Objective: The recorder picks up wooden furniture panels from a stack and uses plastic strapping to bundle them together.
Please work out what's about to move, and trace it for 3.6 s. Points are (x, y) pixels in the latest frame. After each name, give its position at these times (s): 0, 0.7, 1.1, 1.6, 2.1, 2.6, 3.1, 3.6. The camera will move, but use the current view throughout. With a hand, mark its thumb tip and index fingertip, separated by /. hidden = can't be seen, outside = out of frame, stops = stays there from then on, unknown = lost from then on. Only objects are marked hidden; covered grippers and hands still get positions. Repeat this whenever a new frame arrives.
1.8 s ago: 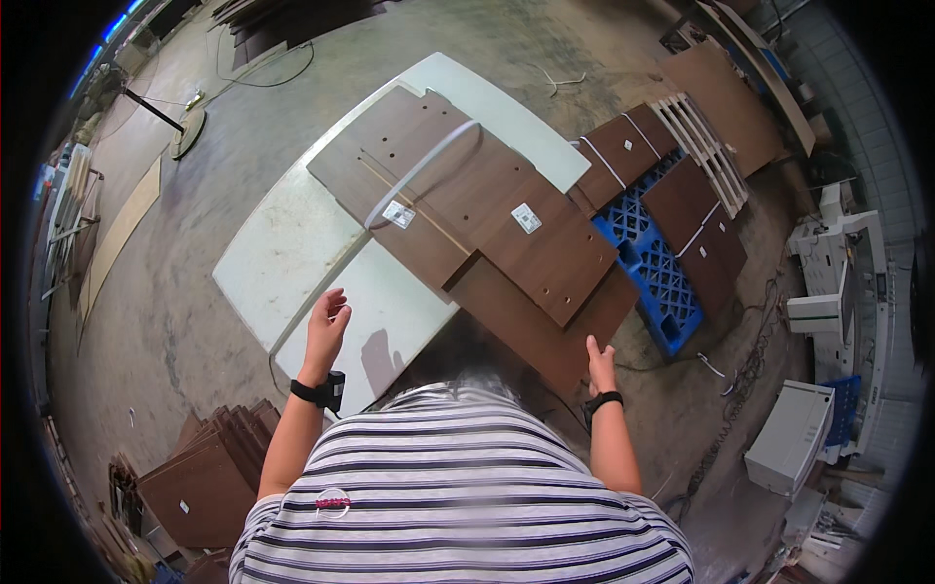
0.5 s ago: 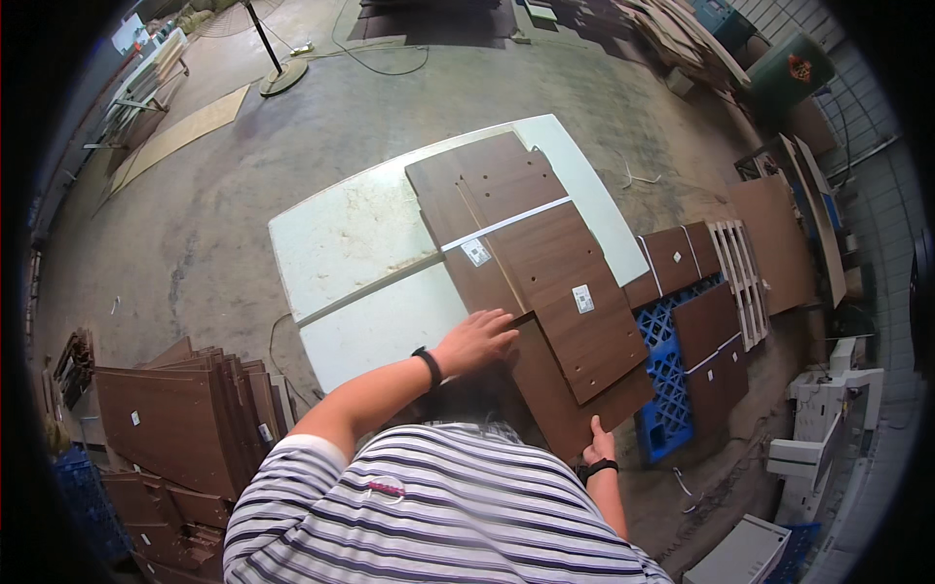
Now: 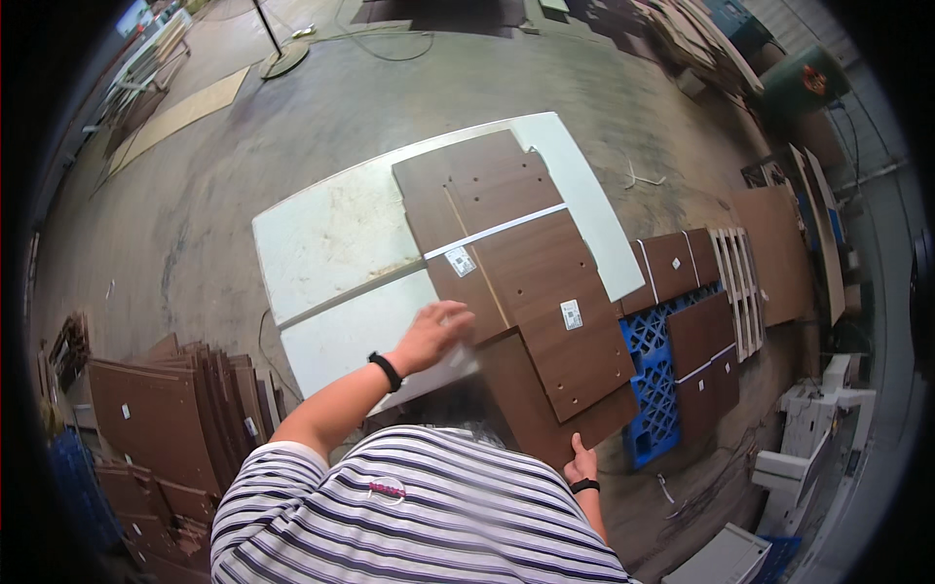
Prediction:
stack of brown wooden panels: (519, 285) (411, 171) stops
left hand: (457, 334)/(469, 313) (274, 402)/(268, 401) (210, 488)/(212, 514) (219, 507)/(221, 514) (240, 512)/(246, 513) (257, 515)/(262, 511) (286, 549)/(289, 545) (254, 554)/(247, 544)
right hand: (577, 431)/(577, 428) (482, 347)/(488, 350) (432, 349)/(442, 351) (416, 354)/(427, 355) (419, 353)/(431, 356) (417, 356)/(430, 359) (417, 371)/(428, 376) (432, 395)/(441, 404)

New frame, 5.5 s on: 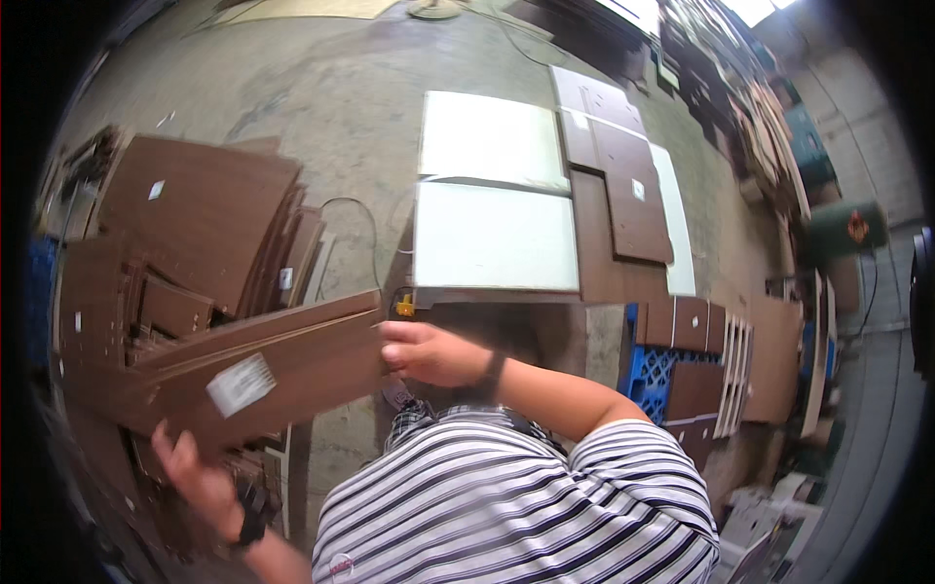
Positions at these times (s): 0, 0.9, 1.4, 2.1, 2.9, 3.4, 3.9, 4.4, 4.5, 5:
narrow brown labeled panels: (256, 377) (582, 223) (592, 215) stops
white plastic strap: (482, 181) (482, 181) (474, 203) (509, 149) (663, 175) (641, 174) (639, 169) (632, 178) (624, 179) (637, 195)
left hand: (190, 446)/(178, 425) (559, 239)/(536, 217) (404, 191)/(375, 202) (436, 170)/(428, 177) (591, 106)/(601, 100) (582, 117)/(593, 113) (577, 120)/(590, 118) (569, 122)/(579, 121) (570, 124)/(581, 123) (549, 168)/(553, 183)
right hand: (394, 342)/(368, 331) (605, 302)/(590, 311) (618, 301)/(610, 315) (624, 238)/(617, 244) (698, 224)/(696, 222) (655, 213)/(651, 213) (655, 212)/(647, 213) (662, 214)/(657, 215) (651, 213)/(645, 214) (659, 265)/(661, 264)

